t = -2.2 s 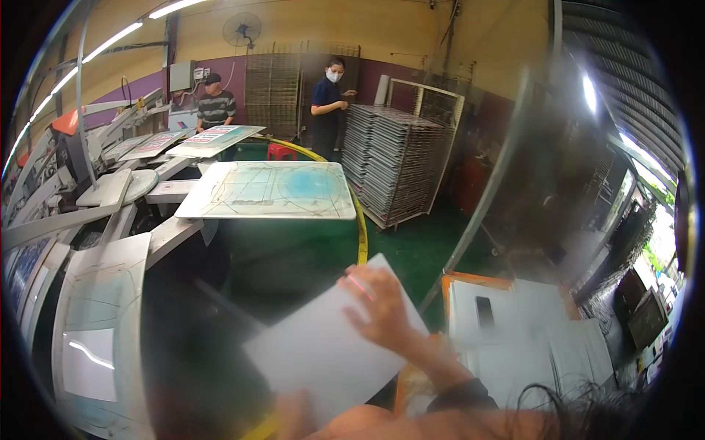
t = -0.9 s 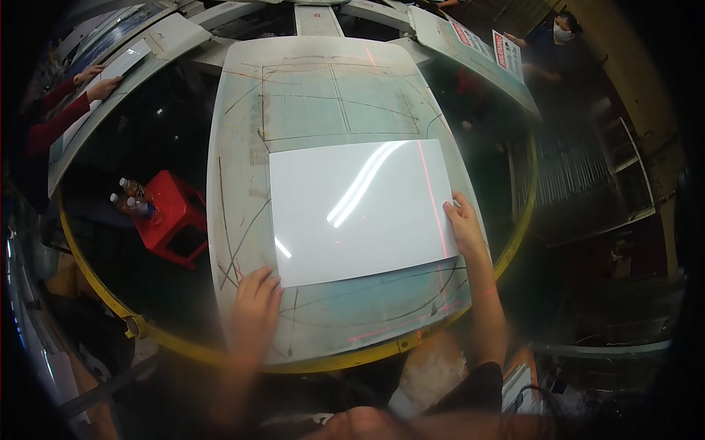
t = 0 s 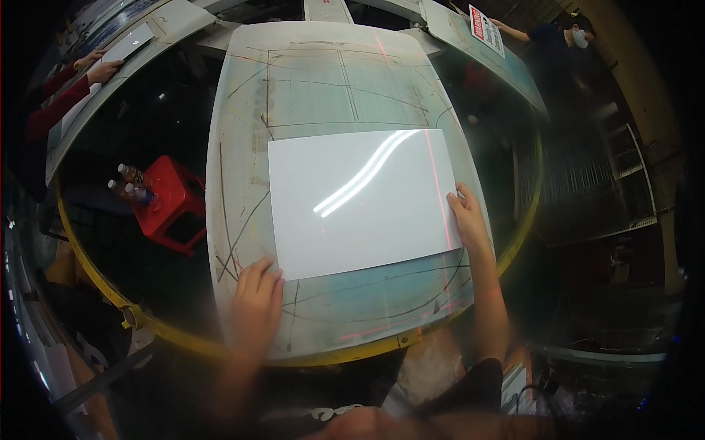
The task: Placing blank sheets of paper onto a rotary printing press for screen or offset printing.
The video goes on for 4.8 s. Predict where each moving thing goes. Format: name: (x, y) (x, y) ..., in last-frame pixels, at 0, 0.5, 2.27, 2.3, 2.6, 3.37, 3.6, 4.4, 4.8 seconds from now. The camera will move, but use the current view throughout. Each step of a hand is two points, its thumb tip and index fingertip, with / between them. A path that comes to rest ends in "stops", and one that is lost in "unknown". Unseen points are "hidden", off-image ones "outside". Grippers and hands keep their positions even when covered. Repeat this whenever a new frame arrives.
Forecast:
glossy white sheet: (361, 200) (360, 203) (346, 203) stops
left hand: (278, 283)/(277, 275) (279, 283)/(277, 274) (250, 307)/(254, 285) (250, 312)/(255, 290) (271, 334)/(284, 320) (309, 369)/(330, 360) (315, 371)/(336, 362) (345, 437)/(373, 427) outside
right hand: (448, 193)/(445, 185) (448, 193)/(449, 180) (508, 311)/(513, 297) (511, 338)/(515, 327) (465, 432)/(473, 426) (460, 438)/(470, 433) (462, 439)/(469, 436) (453, 413)/(458, 414) (453, 418)/(458, 418)

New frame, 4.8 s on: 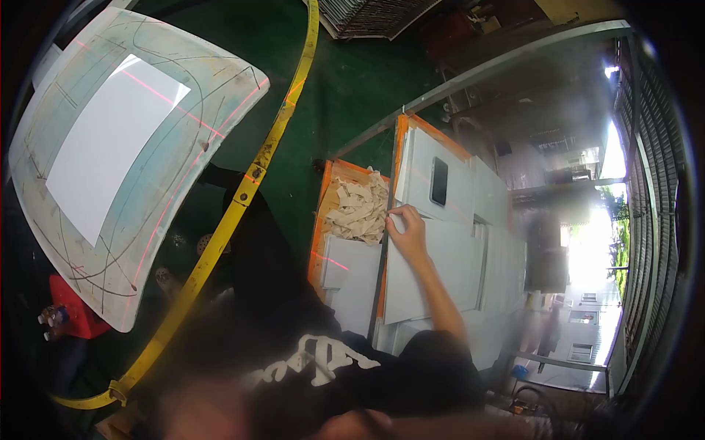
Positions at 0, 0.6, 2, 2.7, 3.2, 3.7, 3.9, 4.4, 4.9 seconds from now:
glossy white sheet: (432, 269) (431, 267) (163, 109) (120, 102) (120, 106) (143, 113) (122, 108) (123, 111) (126, 111)
left hand: outside (290, 430)/outside (130, 195)/(117, 178) (110, 224)/(101, 214) (114, 225)/(103, 216) unknown
right hand: (388, 219)/(393, 214) (391, 223)/(395, 211) (281, 55)/(275, 41) (206, 46)/(204, 40) (201, 47)/(200, 42) (202, 47)/(201, 41) (201, 46)/(199, 41) (201, 47)/(200, 37) (204, 54)/(199, 37)

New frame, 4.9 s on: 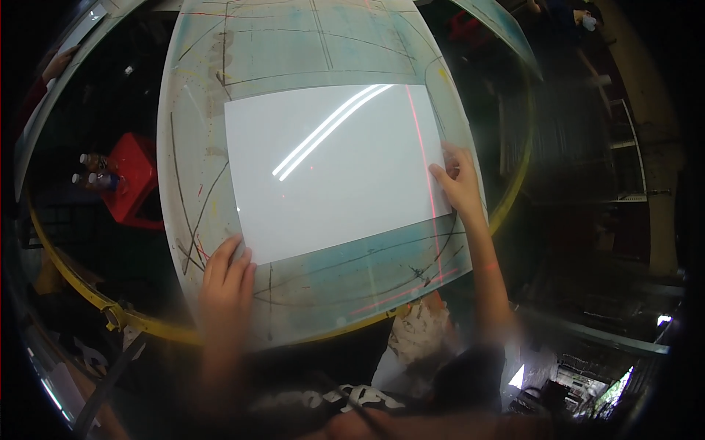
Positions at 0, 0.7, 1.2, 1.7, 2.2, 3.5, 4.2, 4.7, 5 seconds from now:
glossy white sheet: hidden hidden hidden hidden (449, 431) (445, 429) (444, 421) outside (461, 345)
left hand: (249, 269)/(245, 256) (246, 268)/(245, 251) (249, 269)/(246, 256) (243, 259)/(243, 252) (273, 321)/(274, 302) (301, 355)/(310, 345) (344, 358)/(358, 349) (425, 437)/(441, 422) (378, 345)/(381, 326)
right hand: (432, 169)/(439, 144) (429, 169)/(437, 144) (430, 170)/(437, 145) (438, 183)/(450, 149) (463, 381)/(473, 370) (449, 391)/(463, 380) (467, 386)/(473, 384) (470, 411)/(474, 416) (550, 346)/(584, 337)

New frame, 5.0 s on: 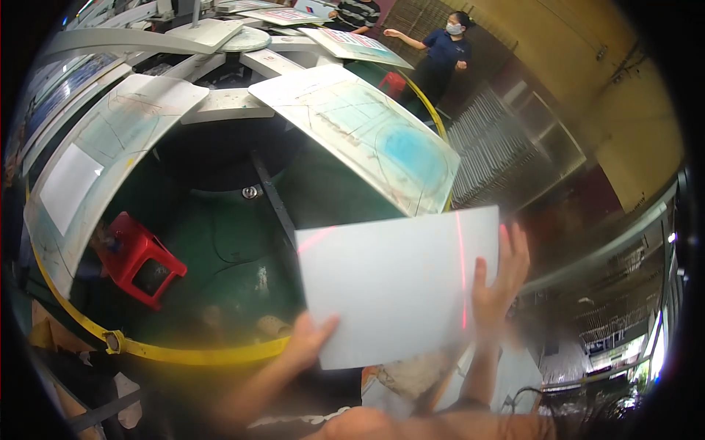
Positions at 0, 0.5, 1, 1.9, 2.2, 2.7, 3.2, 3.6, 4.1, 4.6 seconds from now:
glossy white sheet: (399, 288) (368, 195) (325, 190) (322, 191) (321, 190) (320, 190) (318, 194) (317, 209) (319, 195) (318, 195)
left hand: (335, 318)/(337, 309) (300, 245)/(290, 212) (266, 259)/(264, 244) stops
right hand: (484, 259)/(504, 228) (431, 198)/(430, 189) (386, 177)/(385, 173) (380, 175)/(380, 170) (380, 174)/(379, 169) (378, 175)/(380, 165) (376, 182)/(378, 168) stops

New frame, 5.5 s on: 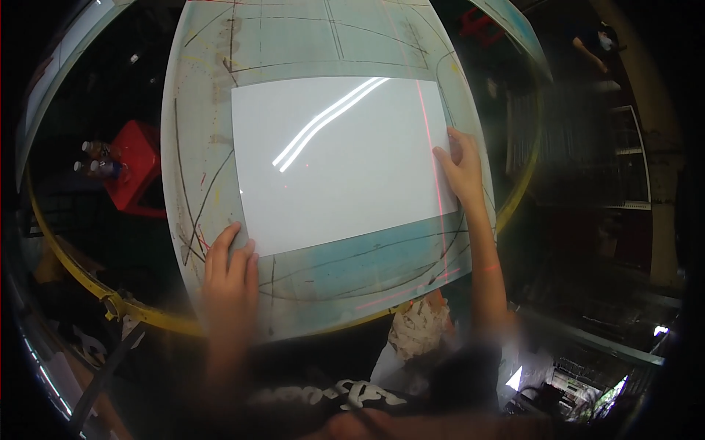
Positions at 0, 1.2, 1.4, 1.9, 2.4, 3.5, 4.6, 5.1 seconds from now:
glossy white sheet: (344, 163) (334, 142) stops
glossy white sheet: hidden (446, 432) (442, 428) (441, 428) (439, 429) (437, 428) (449, 427) (458, 419)
left hand: (250, 259)/(249, 247) (338, 341)/(354, 327) (355, 357)/(370, 345) (367, 371)/(383, 363) (369, 387)/(386, 380) (369, 406)/(386, 401) (442, 391)/(450, 387) (455, 397)/(459, 395)
right hand: (434, 151)/(446, 129) (452, 391)/(462, 383) (448, 392)/(460, 384) (446, 392)/(461, 382) (447, 392)/(461, 382) (448, 393)/(461, 386) (446, 394)/(459, 388) (448, 402)/(463, 396)

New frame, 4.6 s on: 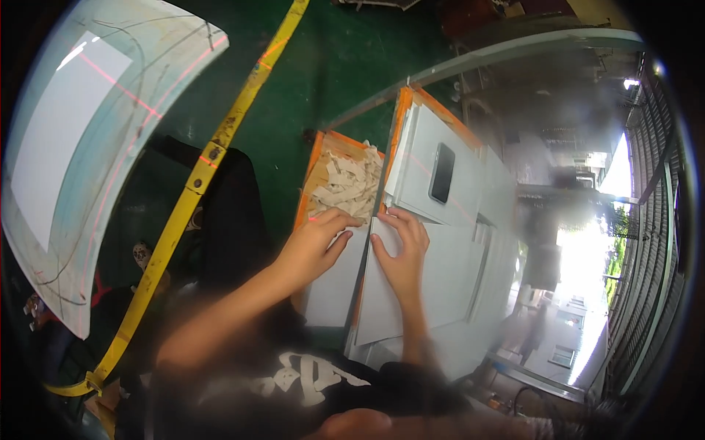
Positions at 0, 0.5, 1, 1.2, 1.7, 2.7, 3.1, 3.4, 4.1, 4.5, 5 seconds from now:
glossy white sheet: (414, 284) (413, 265) (413, 260) (416, 259) (413, 316) (135, 202) (140, 218) (138, 151) (144, 59) (110, 62) (107, 66)
left hand: (348, 238)/(357, 226) (380, 235)/(385, 228) (388, 243)/(394, 237) (385, 275)/(402, 260) (365, 306)/(365, 310) (106, 327)/(111, 298) (105, 298)/(102, 271) (100, 243)/(95, 219) (81, 189)/(73, 179) stops
right hand: (375, 238)/(384, 218) (384, 249)/(396, 227) (391, 255)/(402, 235) (407, 257)/(415, 249) (437, 274)/(454, 253) (324, 167)/(335, 126) (274, 158)/(277, 115) (257, 75)/(264, 51) outside (196, 0)/outside (191, 2)/outside

